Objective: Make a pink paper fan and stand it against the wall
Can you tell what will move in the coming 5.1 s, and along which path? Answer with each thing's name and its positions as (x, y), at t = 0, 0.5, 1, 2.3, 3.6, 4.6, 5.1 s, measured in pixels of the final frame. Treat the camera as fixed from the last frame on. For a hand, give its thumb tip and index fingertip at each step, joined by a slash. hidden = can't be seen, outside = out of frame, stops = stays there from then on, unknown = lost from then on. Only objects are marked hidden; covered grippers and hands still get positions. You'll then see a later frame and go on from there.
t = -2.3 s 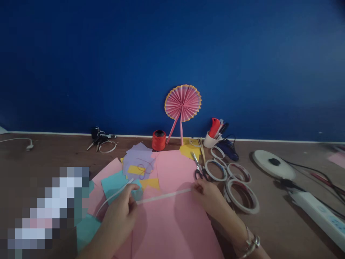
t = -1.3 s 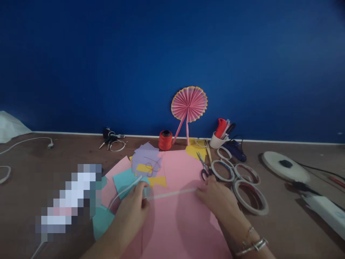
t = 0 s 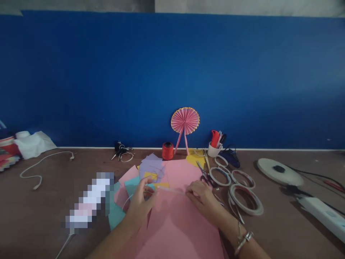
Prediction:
pink paper sheet: (181, 224) (185, 225) (186, 204) (186, 217) (184, 219) (186, 210) (184, 209)
white tape strip: (171, 189) (171, 190) (182, 177) (167, 182) (169, 183) (223, 153) (211, 156)
left hand: (156, 191)/(153, 180) (171, 191)/(168, 198) (163, 177)/(159, 188) (169, 185)/(171, 187) (168, 186)/(172, 188) (154, 193)/(159, 190) (150, 194)/(154, 193)
right hand: (188, 192)/(189, 200) (177, 193)/(175, 195) (204, 176)/(205, 182) (172, 183)/(168, 186) (173, 185)/(169, 188) (230, 153)/(228, 153) (211, 169)/(204, 169)

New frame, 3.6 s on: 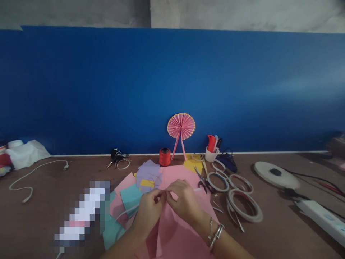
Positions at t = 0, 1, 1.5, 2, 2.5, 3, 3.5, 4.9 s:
pink paper sheet: (181, 230) (184, 218) (179, 221) stops
white tape strip: (166, 191) (219, 157) (208, 161) hidden hidden hidden hidden hidden
black-handled scissors: (202, 181) (202, 181) (202, 181) (201, 182) (202, 180) (205, 179) (180, 188) (159, 183)
purple paper square: (149, 172) (149, 172) (149, 172) (149, 172) (149, 172) (145, 172) (140, 173) (118, 163)
left hand: (165, 194)/(169, 196) (150, 202)/(156, 198) (146, 204)/(150, 202) (146, 187)/(148, 180) (143, 185)/(146, 179) unknown
right hand: (170, 193)/(166, 197) (225, 157)/(224, 158) (208, 174)/(202, 175) (204, 184)/(204, 187) (207, 184)/(203, 182) (209, 183)/(206, 181) (180, 191)/(177, 190) (170, 184)/(162, 182)

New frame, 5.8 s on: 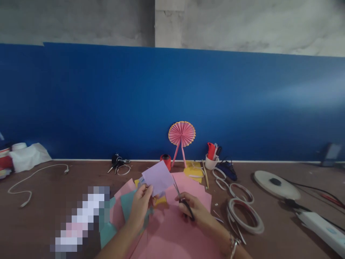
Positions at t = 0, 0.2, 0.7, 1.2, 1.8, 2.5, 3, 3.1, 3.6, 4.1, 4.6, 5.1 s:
black-handled scissors: (181, 199) (182, 200) (183, 200) (197, 186) (192, 196) (189, 197) (189, 199) (198, 188) (203, 202) stops
purple paper square: (158, 178) (160, 180) (160, 180) (171, 191) (165, 183) (154, 185) stops
left hand: (155, 186)/(154, 193) (157, 187)/(155, 195) (157, 187)/(154, 195) (166, 197)/(167, 198) (160, 191)/(160, 192) (149, 190)/(148, 183) (177, 235)/(178, 239) (181, 246)/(178, 246) (179, 240)/(176, 245) (179, 240)/(176, 241) stops
right hand: (178, 203)/(177, 201) (175, 205)/(176, 202) (176, 204)/(176, 200) (197, 183)/(190, 184) (182, 199)/(184, 197) (184, 205)/(182, 195) (184, 208)/(182, 198) (192, 194)/(191, 188) (209, 212)/(204, 203) (181, 151)/(182, 150) (176, 151)/(177, 151) unknown

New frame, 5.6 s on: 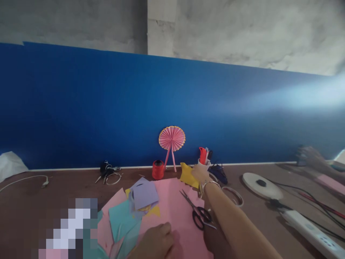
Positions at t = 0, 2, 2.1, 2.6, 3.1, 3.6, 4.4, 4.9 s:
purple paper square: (145, 194) (147, 193) (150, 191) (158, 174) (144, 186) (155, 175) (154, 175) (147, 189)
yellow paper squares: (188, 175) (129, 188) (130, 189) (134, 196) (123, 190) (140, 202) (140, 201) (137, 194)
left hand: (170, 250)/(169, 252) (131, 189)/(132, 191) (133, 190)/(133, 191) (134, 196)/(132, 193) (126, 195)/(124, 193) (141, 204)/(141, 196) (145, 193)/(147, 193) (147, 194)/(145, 203)
right hand: (190, 166)/(192, 163) (150, 204)/(149, 202) (150, 203)/(149, 203) (166, 180)/(160, 176) (142, 206)/(145, 206) (159, 179)/(159, 185) (157, 191)/(155, 194) (156, 209)/(151, 208)

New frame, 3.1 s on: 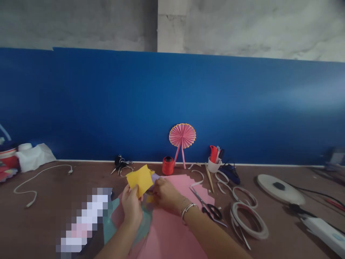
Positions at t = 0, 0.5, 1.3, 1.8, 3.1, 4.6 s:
purple paper square: (155, 180) (165, 170) (165, 170) (159, 182) (148, 171) (160, 179)
yellow paper squares: (140, 180) (155, 191) (157, 189) (151, 183) (151, 187) (160, 199)
left hand: (139, 187)/(137, 184) (152, 196)/(153, 188) (157, 186)/(158, 187) (159, 187)/(157, 195) (138, 175)/(140, 172) (149, 181)/(150, 178)
right hand: (153, 198)/(156, 199) (169, 174)/(170, 180) (168, 185)/(166, 188) (167, 201)/(162, 201) (156, 193)/(148, 190) (194, 169)/(191, 175)

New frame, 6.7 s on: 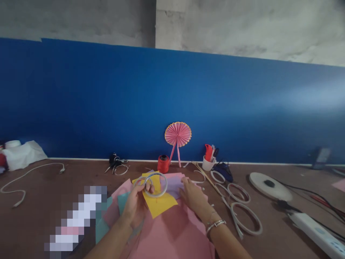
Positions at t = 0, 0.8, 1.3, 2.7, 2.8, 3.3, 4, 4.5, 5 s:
black-handled scissors: (198, 209) (198, 209) (198, 209) (198, 209) (198, 209) (200, 206) (202, 195) (189, 208) (185, 204)
purple paper square: (174, 186) (179, 193) stops
yellow paper squares: (158, 199) (154, 192) (153, 190) (164, 189) (163, 190) (163, 188) (172, 199) (159, 186) (158, 187)
thin white tape ring: (156, 185) (167, 186) (173, 187) hidden hidden hidden hidden (174, 188) (174, 188)
left hand: (147, 186)/(147, 190) (153, 189)/(152, 184) (149, 190)/(144, 174) (160, 190)/(158, 189) (158, 189)/(156, 192) (157, 190)/(158, 190) (165, 198)/(168, 195) (153, 186)/(154, 184) (153, 187)/(150, 181)

